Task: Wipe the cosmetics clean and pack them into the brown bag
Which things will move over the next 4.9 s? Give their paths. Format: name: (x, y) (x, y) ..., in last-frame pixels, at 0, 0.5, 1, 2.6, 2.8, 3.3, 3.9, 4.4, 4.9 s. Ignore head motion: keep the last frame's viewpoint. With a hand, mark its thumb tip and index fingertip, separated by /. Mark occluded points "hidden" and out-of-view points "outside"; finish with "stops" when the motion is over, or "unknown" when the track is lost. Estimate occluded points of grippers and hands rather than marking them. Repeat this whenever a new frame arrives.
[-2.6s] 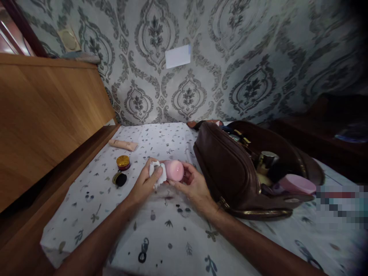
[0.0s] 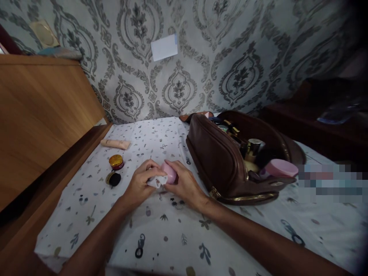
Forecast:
pink cosmetic jar: (169, 172) (163, 176) (298, 122) (231, 127) (226, 134) (232, 133) (230, 129) (227, 130) (226, 130)
white wipe: (158, 181) (147, 168) hidden hidden (227, 126) (232, 118) (224, 103) (175, 146) (151, 170)
left hand: (161, 179)/(168, 176) (152, 163)/(151, 169) unknown
right hand: (163, 183)/(161, 162) (159, 187)/(158, 165) (284, 144)/(284, 106) (229, 134)/(229, 125) (231, 140)/(223, 124) (231, 128)/(230, 128) (235, 133)/(234, 130) (241, 141)/(228, 129) (255, 111)/(248, 118)

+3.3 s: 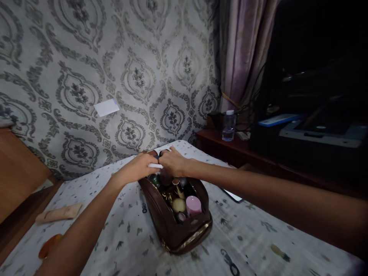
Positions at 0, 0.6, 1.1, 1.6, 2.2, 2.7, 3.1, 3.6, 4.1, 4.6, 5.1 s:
white wipe: (155, 166) (141, 159) (111, 208) (94, 246) (69, 251) (53, 232) (91, 240) (101, 252) (90, 247) (93, 251) (105, 255)
red jar with gold lid: (51, 247) (51, 247) (51, 247) (51, 247) (51, 247) (47, 245) (101, 251) (111, 250) (103, 261) (106, 248) (116, 240)
left hand: (161, 170)/(155, 174) (137, 148)/(135, 151) (113, 194)/(110, 198) (100, 246)/(104, 236) (63, 258)/(73, 239) (60, 241)/(55, 241) (98, 244)/(104, 240) (101, 255)/(111, 246) (96, 239)/(91, 259) (96, 241)/(101, 236) (101, 255)/(104, 245)
right hand: (163, 169)/(163, 169) (166, 174)/(165, 171) (172, 179)/(163, 169) (160, 164)/(160, 167) outside outside/(100, 275) (93, 266)/(100, 238) (102, 269)/(108, 242) outside/(102, 253) (96, 269)/(110, 238) (101, 260)/(113, 228)

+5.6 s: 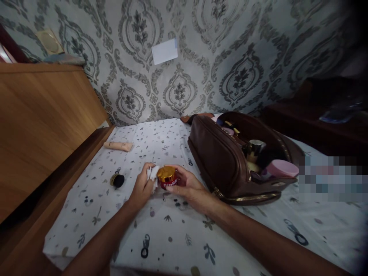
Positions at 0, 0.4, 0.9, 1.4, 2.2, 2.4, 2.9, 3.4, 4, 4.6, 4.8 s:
white wipe: (153, 175) (158, 176) (155, 174) (156, 174) (154, 176) (153, 178) (159, 182) (156, 180) (157, 183) stops
left hand: (155, 175)/(157, 170) (160, 175)/(162, 178) (158, 172)/(156, 178) (160, 172)/(160, 175) (155, 176)/(161, 170) (158, 176)/(163, 168) (173, 189)/(167, 168) (170, 183)/(168, 171) (172, 188)/(168, 169) (170, 185)/(169, 173) (172, 189)/(170, 169)
right hand: (166, 188)/(165, 168) (164, 191)/(162, 169) (166, 194)/(163, 175) (169, 176)/(167, 169) (169, 176)/(168, 169) (169, 176)/(168, 170) (166, 180)/(168, 173) (168, 177)/(166, 174) (169, 177)/(167, 169) (169, 173)/(169, 178) (171, 171)/(171, 179)

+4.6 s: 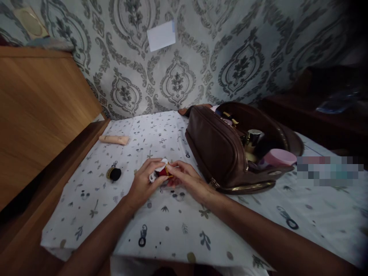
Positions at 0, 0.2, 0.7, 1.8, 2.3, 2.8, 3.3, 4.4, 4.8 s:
white wipe: (155, 173) (156, 176) (154, 172) (166, 179) (153, 175) (149, 171) (149, 171) (158, 179) (159, 179)
red jar with gold lid: (163, 172) (165, 172) (165, 171) (172, 163) (172, 169) (168, 172) (167, 169) (262, 104) (248, 115)
left hand: (167, 176)/(166, 165) (169, 180)/(167, 161) (166, 175)/(164, 161) (163, 178)/(173, 174) (158, 170)/(160, 170) (155, 166)/(156, 166) (156, 165)/(154, 166) (164, 167)/(155, 166) (165, 167)/(154, 165)
right hand: (166, 165)/(166, 170) (167, 162)/(168, 171) (166, 167)/(166, 168) (175, 155)/(171, 161) (174, 154)/(171, 165) (172, 160)/(167, 171) (169, 164)/(167, 163) (254, 115)/(253, 93) (250, 128)/(236, 120)

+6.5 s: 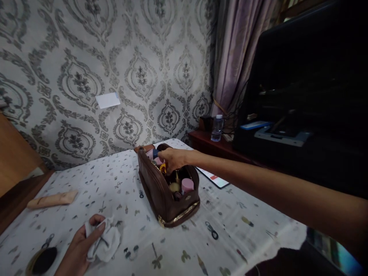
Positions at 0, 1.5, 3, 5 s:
white wipe: (103, 240) (43, 261) hidden (116, 224)
small jar with black lid: (43, 261) hidden (114, 214) (127, 214)
left hand: (109, 222)/(102, 222) (44, 258)/(45, 247) unknown
right hand: (168, 174)/(162, 164) (108, 261)/(101, 267) (121, 211)/(128, 217) (125, 225)/(118, 207)

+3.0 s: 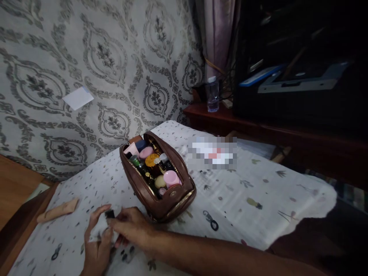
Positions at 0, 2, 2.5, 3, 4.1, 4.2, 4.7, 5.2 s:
small jar with black lid: (109, 218) (101, 229) (106, 229) (109, 227) (104, 231) (103, 232) (101, 229) (101, 229)
right hand: (103, 220)/(114, 224) (114, 232)/(101, 215) (110, 235)/(100, 219) (111, 241)/(109, 217) (109, 237)/(109, 225) (110, 237)/(109, 225) (108, 235)/(111, 221) (109, 235)/(109, 218)

